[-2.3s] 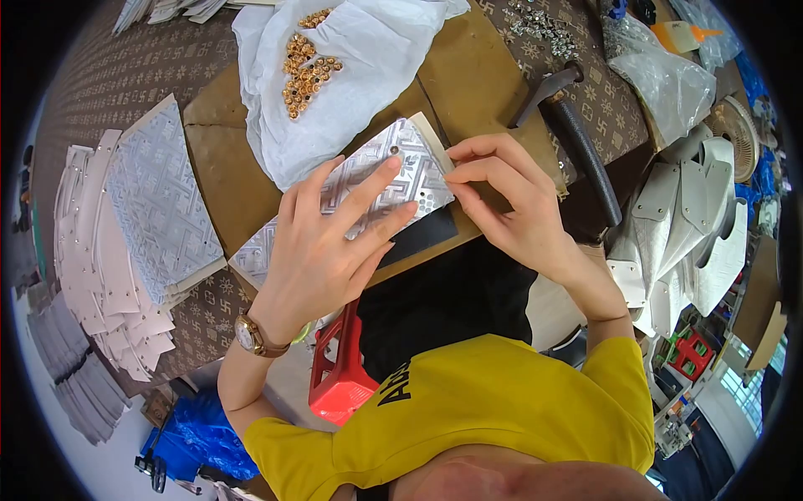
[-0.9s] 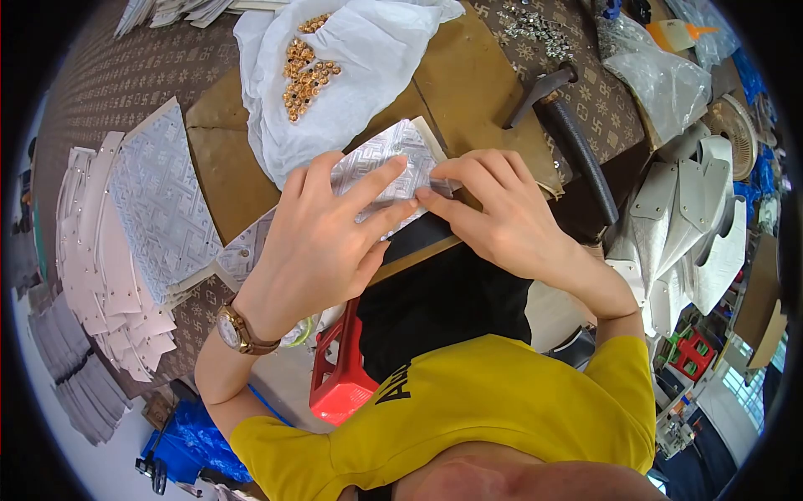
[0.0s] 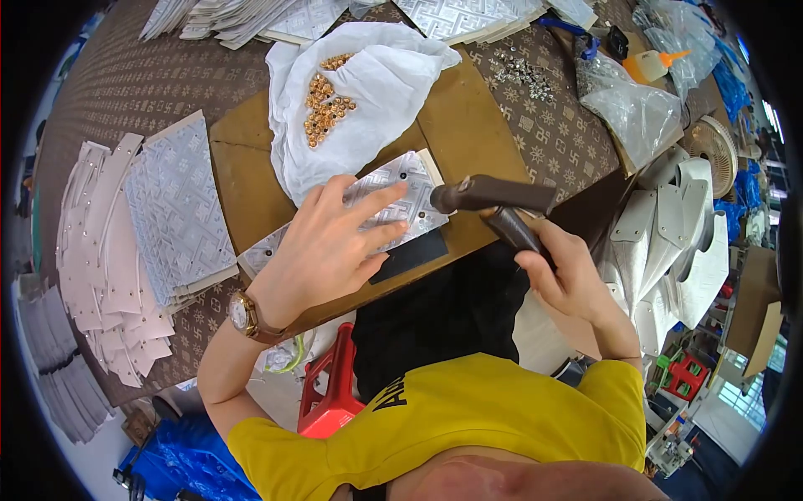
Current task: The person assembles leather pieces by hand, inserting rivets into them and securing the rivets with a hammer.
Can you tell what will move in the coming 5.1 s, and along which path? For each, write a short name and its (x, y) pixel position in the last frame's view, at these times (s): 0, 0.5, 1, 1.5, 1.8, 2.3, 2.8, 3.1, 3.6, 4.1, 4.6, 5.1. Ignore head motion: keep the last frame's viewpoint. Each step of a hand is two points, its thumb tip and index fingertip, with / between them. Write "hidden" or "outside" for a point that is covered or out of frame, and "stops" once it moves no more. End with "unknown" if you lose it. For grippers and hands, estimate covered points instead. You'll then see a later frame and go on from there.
hammer with dark handle: (504, 219) (541, 190) (551, 169) (551, 169) (551, 169) (551, 169) (551, 169) (551, 169) (541, 159) (547, 168) stops
cream leather piece with patterned lining: (351, 217) (354, 217) (318, 211) (116, 291) (115, 274) stops
left hand: (373, 253)/(399, 230) (369, 255)/(395, 231) (273, 195)/(355, 162) (63, 276)/(47, 255) (193, 182)/(198, 150) (657, 481)/(676, 485) outside/(627, 498) outside outside outside outside (451, 280)/(455, 274)
right hand: (529, 242)/(522, 248) (520, 235)/(529, 217) (515, 164)/(521, 157) (477, 161)/(480, 157) (484, 160)/(488, 157) (488, 160)/(493, 158) (486, 162)/(492, 159) (489, 164)/(496, 162) (556, 154)/(564, 152) (575, 122)/(580, 118) (559, 100)/(563, 99) (575, 111)/(581, 107)

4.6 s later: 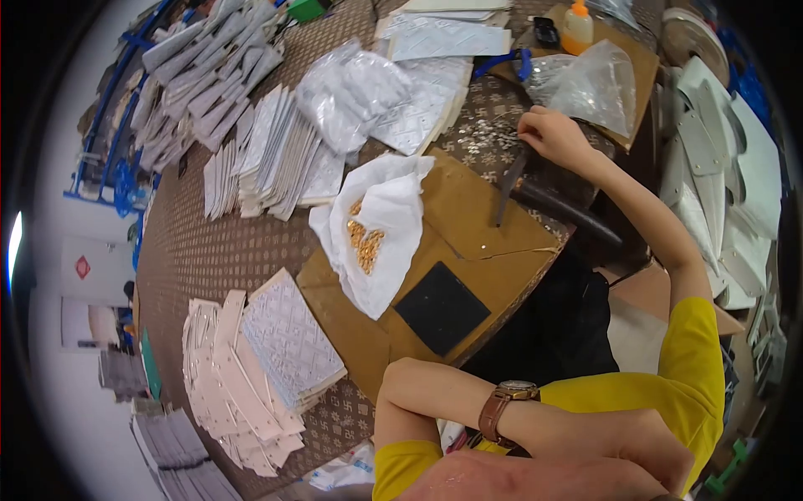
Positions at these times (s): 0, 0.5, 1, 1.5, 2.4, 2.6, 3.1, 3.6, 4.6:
cream leather piece with patterned lining: (297, 336) (297, 336) (294, 331) (263, 307) (347, 299) (355, 302) (375, 309) (417, 340) (415, 337)
left hand: outside (445, 334)/(448, 329) (294, 328)/(272, 324) (251, 303)/(253, 278) (320, 298)/(305, 273) (326, 300)/(317, 276) (350, 307)/(345, 287) (420, 329)/(432, 316) (436, 328)/(440, 312)
right hand: (525, 134)/(528, 130) (530, 141)/(529, 135) (476, 249)/(469, 247) (408, 250)/(402, 245) (382, 241)/(377, 235) (389, 254)/(385, 246) (471, 305)/(461, 301) (479, 308)/(472, 295) (475, 282)/(465, 273)

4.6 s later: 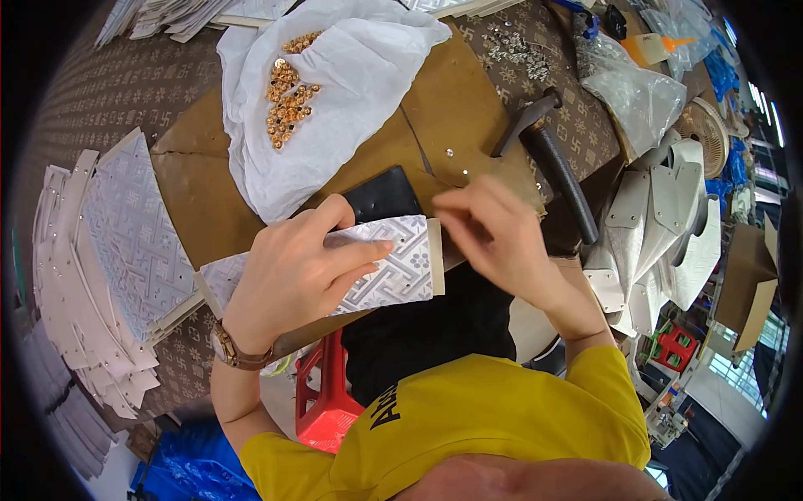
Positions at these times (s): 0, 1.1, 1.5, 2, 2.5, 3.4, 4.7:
hammer with dark handle: (550, 155) (550, 155) (550, 155) (550, 155) (547, 154) (601, 326) (526, 162)
cream leather piece with patterned lining: (329, 269) (323, 274) (322, 274) (323, 274) (321, 279) (319, 280) (142, 219)
left hand: (372, 269)/(389, 248) (361, 260)/(382, 248) (363, 257)/(382, 243) (361, 254)/(384, 240) (358, 258)/(374, 246) (361, 259)/(365, 250) (127, 226)/(181, 179)
right hand: (445, 218)/(439, 202) (421, 241)/(415, 237) (425, 241)/(424, 235) (421, 247)/(411, 240) (536, 160)/(541, 147) (517, 290)/(522, 258) (394, 232)/(383, 216)

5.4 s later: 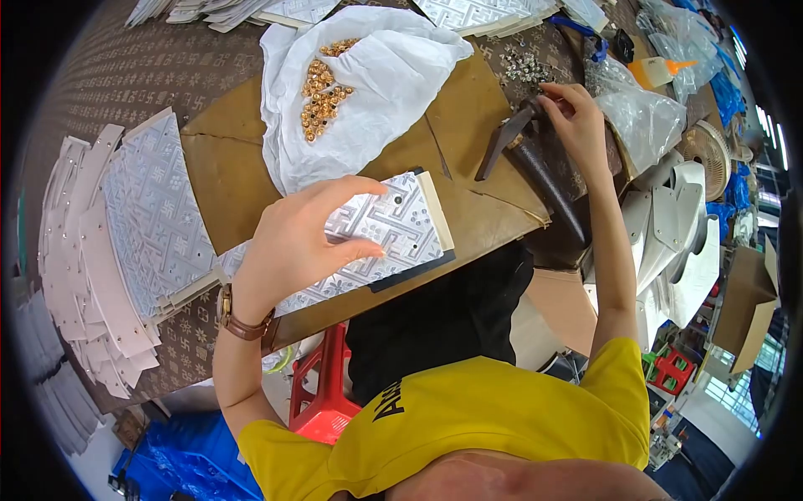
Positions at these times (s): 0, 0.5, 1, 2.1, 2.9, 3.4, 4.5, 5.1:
hammer with dark handle: (536, 168) (536, 168) (536, 168) (641, 312) (546, 171) stops
cream leather piece with patterned lining: (341, 248) (346, 244) (343, 246) (340, 249) (341, 238) (292, 245) (304, 220) (345, 269)
gold rivet stud: hidden hidden hidden hidden (357, 199) (330, 111) hidden hidden
left hand: (372, 251)/(371, 195) (374, 249)/(374, 194) (374, 247)/(373, 196) (388, 255)/(382, 199) (315, 179)/(373, 214) (233, 112)/(250, 80) (297, 205)/(289, 170) (384, 270)/(399, 255)
right hand: (544, 98)/(543, 87) (554, 109)/(553, 100) (430, 252)/(422, 241) (545, 256)/(551, 225) (422, 153)/(414, 120) (383, 113)/(372, 123) (438, 249)/(440, 240) (549, 90)/(548, 84)

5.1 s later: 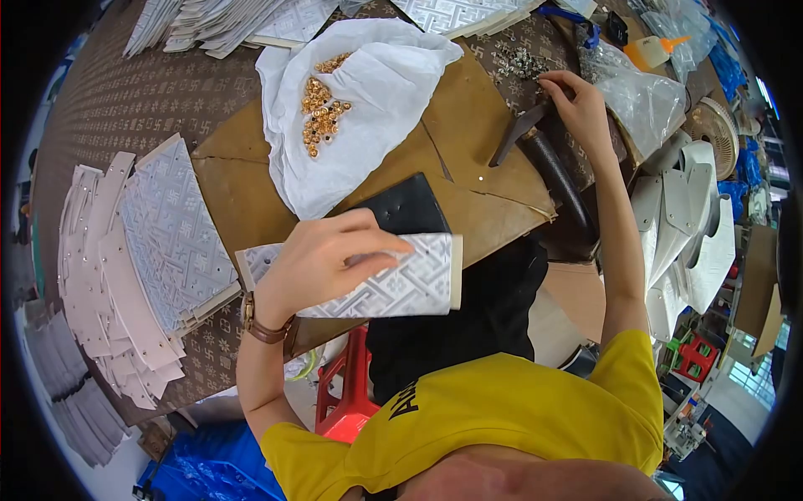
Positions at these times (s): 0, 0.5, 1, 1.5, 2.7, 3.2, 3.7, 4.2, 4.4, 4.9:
hammer with dark handle: (548, 163) (548, 163) (548, 163) (548, 163) (634, 279) (566, 198) (536, 195) (540, 165) stops
cream leather piece with patterned lining: (354, 276) (355, 272) (355, 268) (355, 268) (351, 271) (348, 274) (350, 275) (184, 221) (190, 224) (154, 230)
right hand: (544, 83)/(542, 76) (544, 81)/(546, 78) (452, 232)/(445, 225) (444, 241)/(439, 233) (607, 275)/(591, 259) (549, 209)/(547, 198) (528, 194)/(528, 178) (375, 171)/(373, 158) (316, 160)/(316, 151) (431, 238)/(430, 231)

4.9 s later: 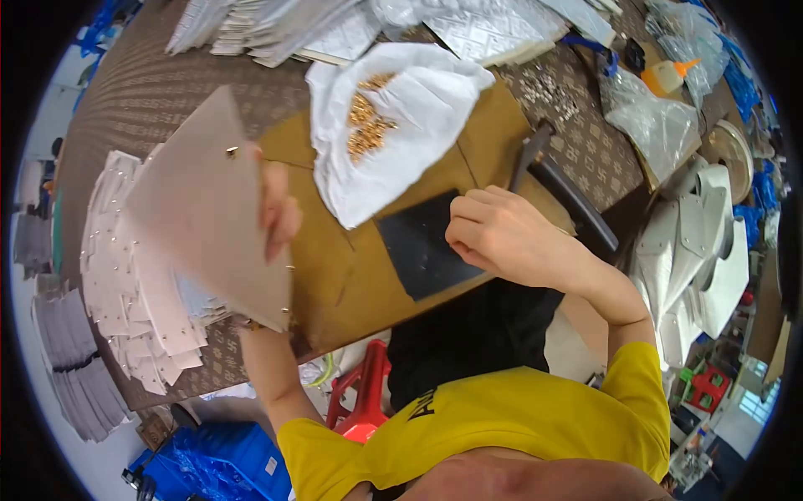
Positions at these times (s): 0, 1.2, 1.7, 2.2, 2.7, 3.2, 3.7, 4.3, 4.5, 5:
hammer with dark handle: (561, 185) (561, 185) (561, 185) (561, 185) (553, 176) (535, 241) (569, 173) stops
cream leather piece with patterned lining: (216, 207) (398, 251) (398, 251) (396, 250) (391, 252) (388, 253) (307, 228) (353, 189) (198, 213) (131, 285)
left hand: (215, 200)/(257, 148) (422, 242)/(408, 211) (425, 243)/(409, 213) (436, 240)/(414, 204) (433, 241)/(414, 206) (431, 237)/(411, 202) (308, 178)/(364, 225) (326, 186)/(324, 159) (176, 225)/(157, 194) (207, 210)/(178, 199)
right hand: (461, 247)/(461, 240) (568, 143)/(569, 135) (498, 227)/(498, 223) (471, 259)/(465, 253) (551, 183)/(564, 170) (528, 253)/(527, 240) (475, 165)/(471, 145) (397, 129)/(385, 128) (401, 123)/(386, 127) (392, 146)/(381, 150)

